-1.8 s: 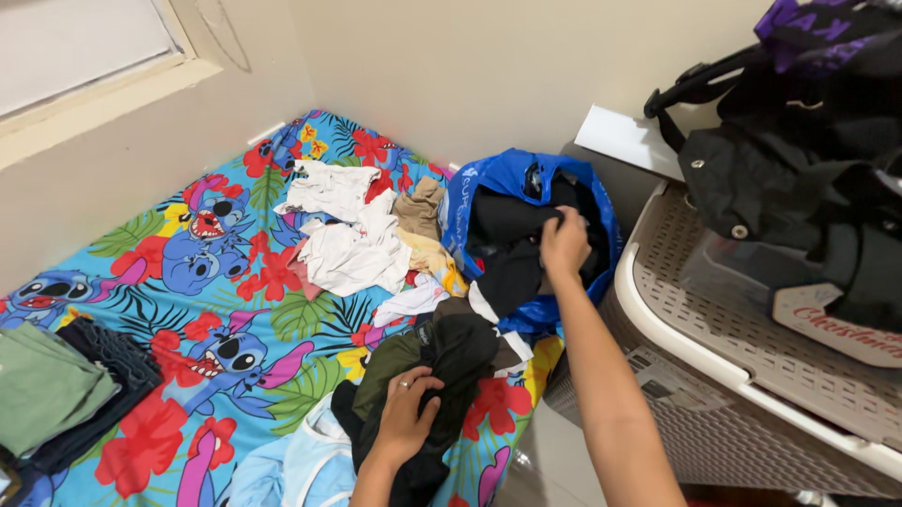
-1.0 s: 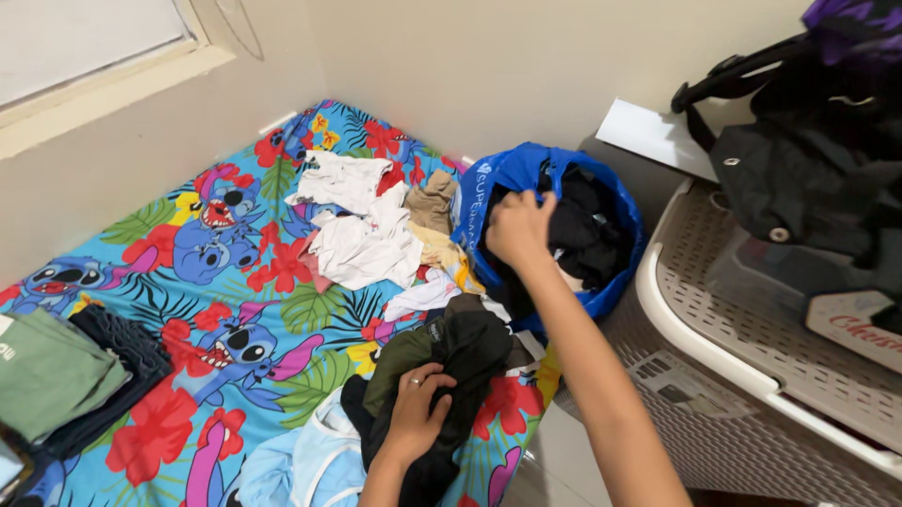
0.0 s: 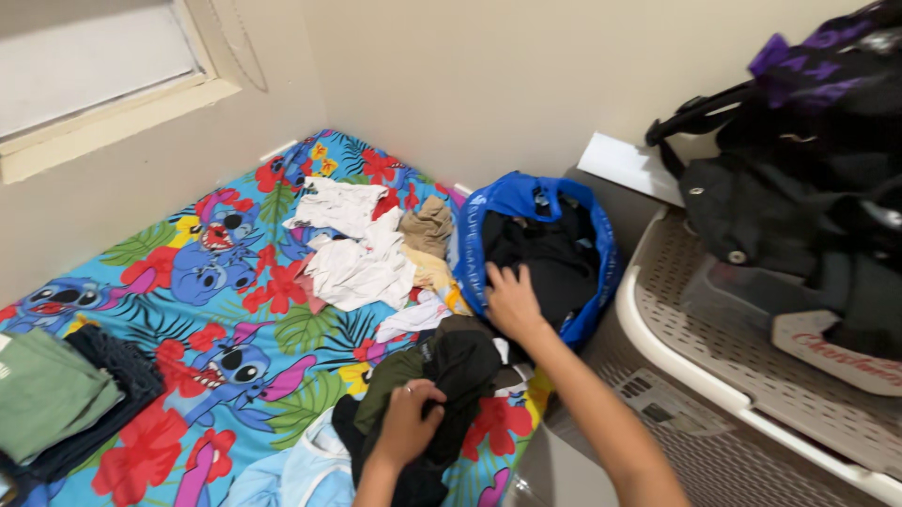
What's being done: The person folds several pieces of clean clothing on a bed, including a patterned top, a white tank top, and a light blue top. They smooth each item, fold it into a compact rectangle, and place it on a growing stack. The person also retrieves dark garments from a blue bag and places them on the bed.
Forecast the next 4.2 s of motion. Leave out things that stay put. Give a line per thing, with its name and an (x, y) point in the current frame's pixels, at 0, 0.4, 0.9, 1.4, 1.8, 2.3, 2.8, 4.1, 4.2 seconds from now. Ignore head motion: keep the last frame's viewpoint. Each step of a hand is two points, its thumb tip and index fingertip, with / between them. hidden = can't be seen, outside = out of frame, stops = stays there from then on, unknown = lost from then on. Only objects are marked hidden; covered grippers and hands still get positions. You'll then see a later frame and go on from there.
blue shopping bag: (536, 253) (538, 243) (526, 239) (522, 248) (526, 240) (514, 239) (518, 243) (518, 234) (521, 232)
heap of black clothes: (543, 265) (550, 258) (545, 263) (517, 277) (541, 268) (554, 264) (542, 276) (550, 272) (555, 273)
left hand: (441, 404)/(440, 394) (498, 304)/(487, 273) (452, 296)/(432, 270) (450, 296)/(430, 273) (447, 294)/(433, 273) (448, 300)/(428, 272) (455, 306)/(432, 276) (458, 320)/(437, 288) (456, 316)/(436, 286)
right hand: (489, 310)/(492, 292) (486, 317)/(483, 291) (465, 259)/(494, 233) (566, 229)/(582, 231) (462, 296)/(465, 270) (516, 257)/(533, 226) (464, 287)/(448, 277) (476, 288)/(502, 241) (488, 276)/(509, 237)

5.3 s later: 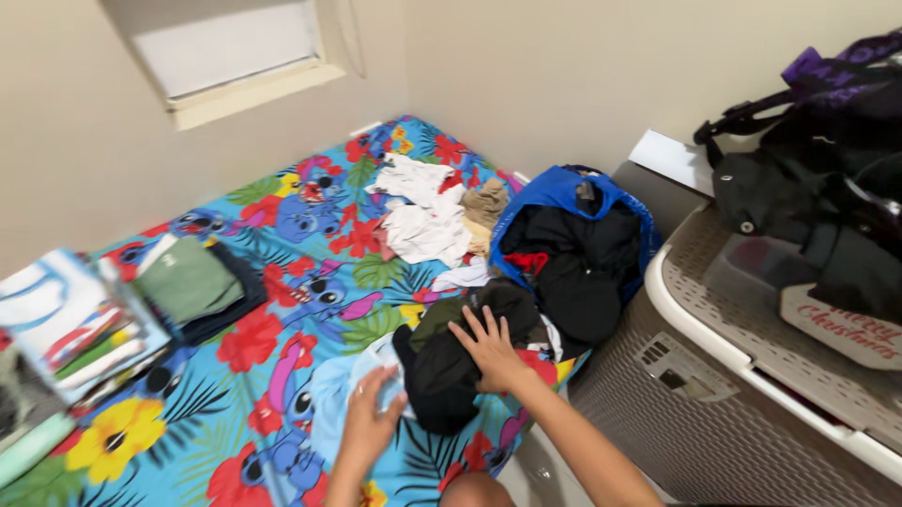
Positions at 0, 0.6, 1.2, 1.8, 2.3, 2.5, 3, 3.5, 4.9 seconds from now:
bundle of olive and black garments: (465, 349) (474, 351) (487, 316) (458, 365) (592, 207) (627, 187) (584, 256) (570, 239) (570, 239)
light blue tank top: (352, 394) (352, 394) (352, 394) (352, 394) (352, 394) (352, 394) (352, 394) (368, 371) (299, 504)
left hand: (407, 396)/(396, 366) (383, 462)/(352, 435) (378, 461)/(353, 437) (375, 464)/(350, 442) (377, 465)/(352, 438) (376, 465)/(351, 439) (376, 464)/(352, 437) (334, 430)/(323, 420) outside
right hand: (483, 381)/(454, 324) (470, 372)/(430, 330) (485, 299)/(509, 257) (440, 385)/(431, 339) (597, 219)/(630, 180) (602, 208)/(624, 154) (557, 299)/(563, 232) (402, 422)/(380, 382) outside/(257, 497)

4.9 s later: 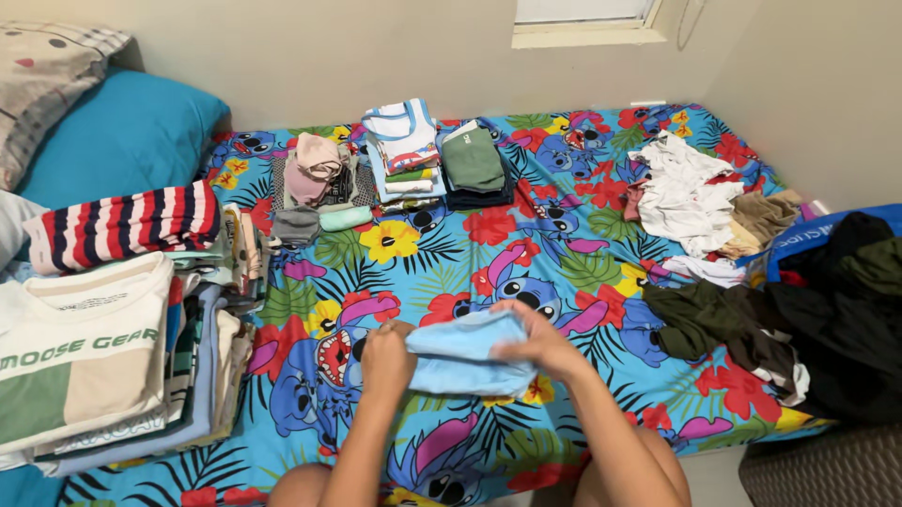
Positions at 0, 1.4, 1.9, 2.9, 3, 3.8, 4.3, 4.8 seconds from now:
light blue tank top: (468, 355) (491, 345) (500, 333) (472, 360) (477, 360) (491, 364) (496, 376) (497, 349)
left hand: (404, 343)/(413, 325) (486, 383)/(493, 360) (496, 375)/(478, 325) (410, 325)/(404, 310) (413, 339)/(396, 316) (421, 356)/(424, 346) (462, 356)/(467, 338) (392, 337)/(403, 317)
right hand: (490, 351)/(484, 311) (518, 350)/(497, 302) (517, 340)/(494, 307) (540, 323)/(528, 330) (546, 335)/(537, 344) (553, 315)/(556, 308) (472, 380)/(464, 334) (517, 338)/(515, 332)

